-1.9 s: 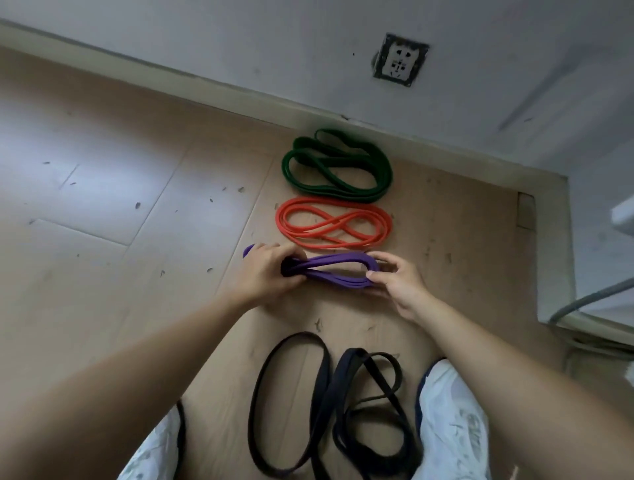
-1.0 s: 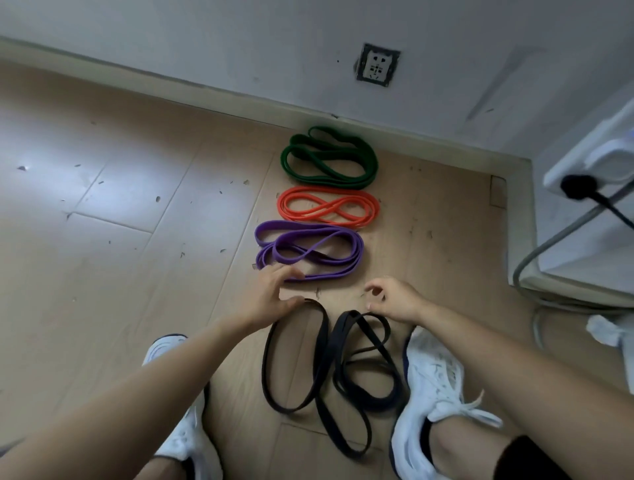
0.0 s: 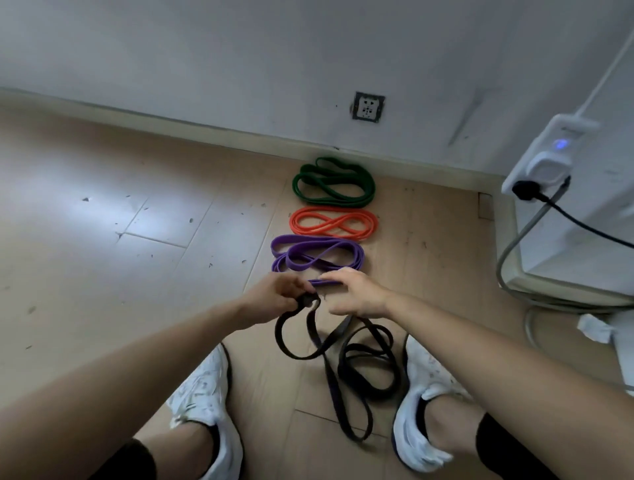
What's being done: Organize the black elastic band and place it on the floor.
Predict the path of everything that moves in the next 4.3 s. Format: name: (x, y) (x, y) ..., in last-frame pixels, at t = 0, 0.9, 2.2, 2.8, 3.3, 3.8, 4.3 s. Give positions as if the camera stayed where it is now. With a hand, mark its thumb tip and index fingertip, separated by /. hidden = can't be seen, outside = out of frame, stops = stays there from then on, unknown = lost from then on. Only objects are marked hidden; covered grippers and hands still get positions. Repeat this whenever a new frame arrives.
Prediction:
black elastic band: (339, 358) (327, 276) (327, 191) (285, 143) (275, 155) (281, 157) (339, 82)
left hand: (289, 307)/(308, 297) outside (361, 82)/(371, 87) (320, 64)/(324, 54) (296, 23)/(309, 29) (319, 22)/(333, 19) (325, 25)/(356, 77)
right hand: (331, 311)/(322, 281) outside outside outside (454, 79)/(439, 76) (338, 45)/(331, 51) outside

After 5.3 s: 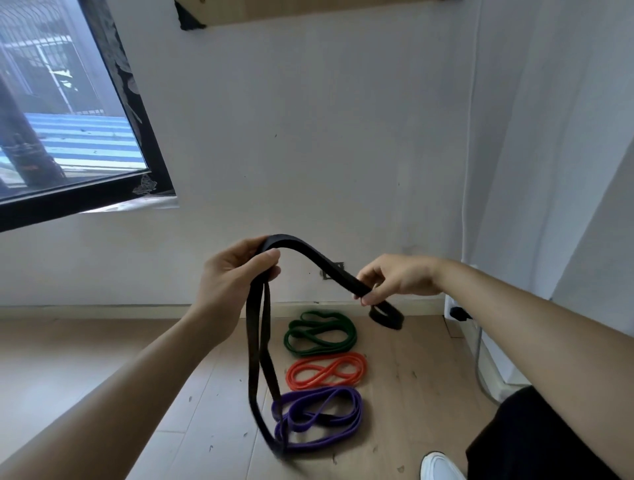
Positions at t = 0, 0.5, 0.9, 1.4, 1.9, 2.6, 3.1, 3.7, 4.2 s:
black elastic band: (282, 307) (293, 333) (295, 287) (306, 336) (303, 317) (309, 328) (299, 337) (308, 334) (307, 339)
left hand: (275, 254)/(278, 241) (287, 260)/(289, 242) (282, 272)/(281, 263) (291, 251)/(297, 244) (294, 277)/(296, 272) (277, 254)/(281, 248) (294, 281)/(294, 266) (289, 263)/(296, 253) (288, 284)/(299, 281)
right hand: (365, 305)/(356, 301) (298, 256)/(292, 253) (321, 211)/(314, 206) (315, 303)/(304, 292) (308, 229)/(302, 228) (329, 289)/(327, 285) (301, 246)/(298, 248) (301, 277)/(298, 272) (315, 235)/(314, 235)

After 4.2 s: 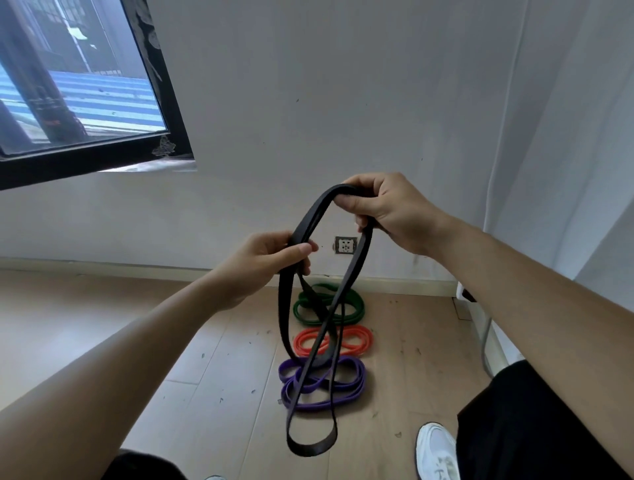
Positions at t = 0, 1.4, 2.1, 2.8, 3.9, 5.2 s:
black elastic band: (322, 302) (334, 280) (335, 264) (339, 279) (360, 284) (330, 304)
left hand: (307, 247)/(317, 247) (319, 261)/(325, 248) (287, 214)/(297, 228) (294, 223)/(308, 222) (288, 269)/(295, 261) (329, 250)/(329, 239)
right hand: (336, 200)/(335, 201) (342, 186)/(336, 191) (374, 191)/(365, 203) (359, 230)/(347, 223) (369, 179)/(364, 188) (324, 247)/(322, 237)

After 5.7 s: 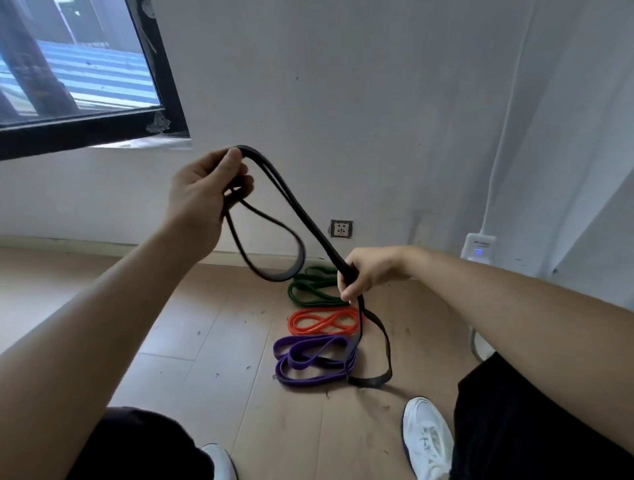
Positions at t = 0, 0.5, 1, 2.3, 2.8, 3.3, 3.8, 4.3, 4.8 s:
black elastic band: (309, 242) (297, 254) (291, 198) (295, 219) (285, 230) (280, 211) (258, 228) (276, 228) (297, 250)
left hand: (237, 158)/(248, 160) (221, 252)/(225, 251) (263, 231)/(271, 227) (323, 203)/(321, 194) (310, 223)/(308, 211) (280, 241)/(282, 230) (247, 241)/(250, 229) (260, 197)/(256, 172) (294, 223)/(296, 203)
right hand: (344, 299)/(343, 296) (339, 215)/(339, 220) (284, 65)/(282, 72) (272, 68)/(267, 49) (319, 71)/(317, 60) (331, 107)/(318, 91) (375, 158)/(369, 148) (346, 262)/(343, 255) (304, 229)/(300, 221)

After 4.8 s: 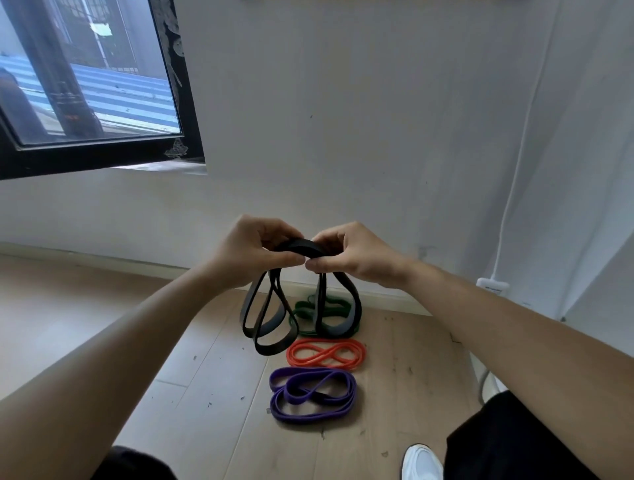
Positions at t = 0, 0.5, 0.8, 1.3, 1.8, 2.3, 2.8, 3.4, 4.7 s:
black elastic band: (302, 287) (324, 292) (306, 294) (333, 298) (324, 296) (306, 295) (312, 320) (321, 327) (318, 459)
left hand: (300, 260)/(303, 240) (310, 283)/(306, 268) (305, 272)/(302, 262) (318, 279)/(323, 262) (326, 280)/(324, 271) (313, 262)/(315, 250) (304, 269)/(296, 248) (343, 317)/(324, 255) (329, 464)/(329, 434)
right hand: (310, 266)/(307, 257) (325, 263)/(323, 259) (329, 263)/(327, 255) (331, 247)/(329, 241) (334, 240)/(331, 236) (324, 283)/(320, 272) (322, 269)/(307, 244) (343, 267)/(329, 251) (354, 445)/(349, 429)

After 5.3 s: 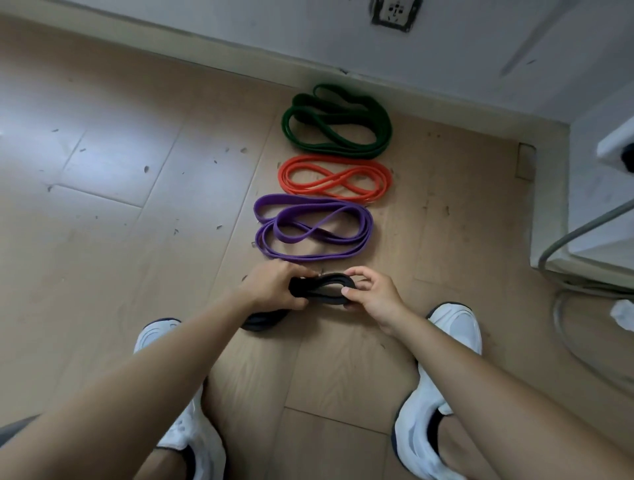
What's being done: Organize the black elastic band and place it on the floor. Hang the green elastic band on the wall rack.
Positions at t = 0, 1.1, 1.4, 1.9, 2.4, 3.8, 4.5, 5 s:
green elastic band: (337, 122) (337, 122) (337, 122) (337, 122) (337, 122) outside hidden hidden
left hand: (305, 304)/(316, 275) (293, 338)/(292, 279) (285, 316)/(287, 291) (294, 309)/(288, 275) (334, 165)/(335, 160) unknown
right hand: (344, 294)/(344, 279) (328, 313)/(328, 270) (329, 329)/(327, 269) (336, 292)/(341, 258) (379, 171)/(379, 154) unknown

